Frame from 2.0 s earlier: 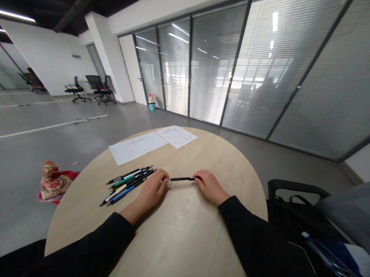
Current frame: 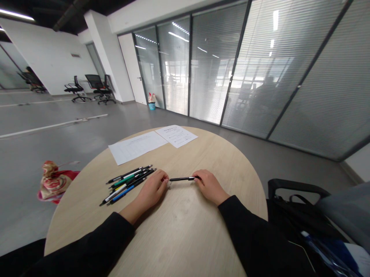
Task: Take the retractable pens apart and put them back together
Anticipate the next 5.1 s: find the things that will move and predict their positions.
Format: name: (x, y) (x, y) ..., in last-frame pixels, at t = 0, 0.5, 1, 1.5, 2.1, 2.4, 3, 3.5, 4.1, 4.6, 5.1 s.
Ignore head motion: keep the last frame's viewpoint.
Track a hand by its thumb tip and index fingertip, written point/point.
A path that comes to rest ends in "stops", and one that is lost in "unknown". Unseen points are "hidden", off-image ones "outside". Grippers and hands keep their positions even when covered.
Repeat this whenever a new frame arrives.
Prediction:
black retractable pen: (183, 178) (182, 179) (186, 173) (188, 172) (187, 175) (186, 177) (185, 179) stops

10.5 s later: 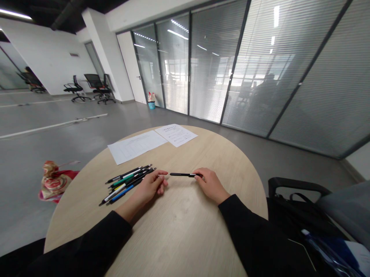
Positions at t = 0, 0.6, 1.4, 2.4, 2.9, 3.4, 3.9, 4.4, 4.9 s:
left hand: (167, 176)/(168, 175) (165, 177)/(168, 177) (167, 182)/(166, 184) (171, 186)/(166, 191) (170, 180)/(166, 189) (167, 176)/(162, 191) (166, 174)/(159, 190) (170, 178)/(165, 189) (169, 181)/(169, 181)

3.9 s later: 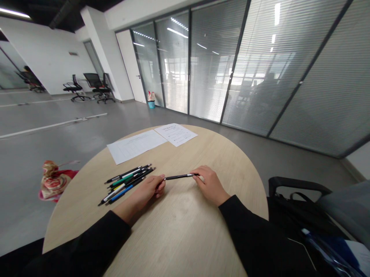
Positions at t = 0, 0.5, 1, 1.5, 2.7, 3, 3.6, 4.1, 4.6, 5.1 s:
black retractable pen: (180, 176) (180, 176) (181, 176) (181, 177) (181, 177) (180, 177) (180, 178) (179, 178) (176, 179) (168, 181)
left hand: (166, 174)/(159, 191) (170, 178)/(164, 189) (168, 181)/(169, 181) (169, 177)/(164, 191) (169, 176)/(165, 189) (171, 182)/(167, 182) (170, 181)/(166, 186) (169, 179)/(165, 190) (166, 176)/(162, 183) (168, 174)/(164, 180)
right hand: (194, 176)/(189, 176) (194, 176)/(190, 177) (195, 176)/(191, 176) (195, 176)/(191, 176) (195, 176)/(190, 176) (194, 176)/(190, 176) (194, 177)/(189, 177) (193, 178)/(189, 178) (190, 183)/(186, 184) (175, 204)/(170, 204)

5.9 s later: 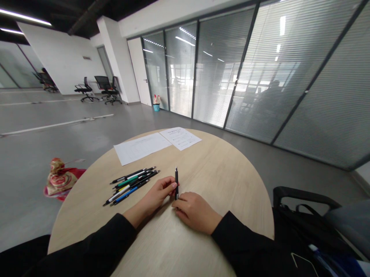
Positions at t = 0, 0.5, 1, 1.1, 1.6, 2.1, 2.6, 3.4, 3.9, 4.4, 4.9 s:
black retractable pen: (176, 184) (177, 184) (177, 185) (177, 185) (177, 185) (175, 183) (175, 184) (206, 165) (210, 165) stops
left hand: (180, 185)/(177, 190) (181, 186)/(177, 191) (180, 186)/(176, 191) (180, 186)/(176, 191) (180, 186)/(176, 191) (178, 184)/(174, 189) (176, 181)/(171, 186) (177, 187)/(175, 191) (178, 191)/(177, 194) (178, 193)/(178, 195) (176, 195)/(178, 195)
right hand: (176, 210)/(175, 210) (178, 210)/(175, 212) (178, 210)/(176, 212) (178, 210)/(175, 212) (177, 210)/(175, 211) (179, 209)/(175, 209) (184, 198)/(181, 189) (213, 172)/(213, 174) (217, 170)/(217, 171) stops

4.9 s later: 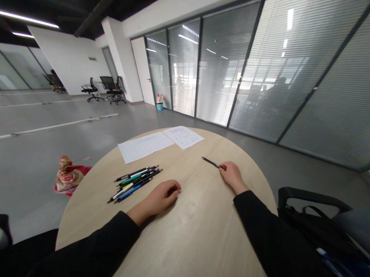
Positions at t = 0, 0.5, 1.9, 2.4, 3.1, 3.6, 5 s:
white and black retractable pen: (121, 192) (121, 192) (117, 192) (154, 203) (185, 181) (185, 181) (183, 178)
left hand: (178, 193)/(180, 194) (162, 179)/(164, 178) (145, 172)/(147, 173) (168, 175)/(170, 177) (174, 179)/(174, 183) (174, 182)/(173, 184) (170, 180)/(169, 182)
right hand: (221, 169)/(219, 168) (221, 167)/(220, 164) (214, 170)/(212, 166) (197, 181)/(194, 177) (189, 184)/(186, 184) (192, 183)/(189, 183) (199, 178)/(196, 177)

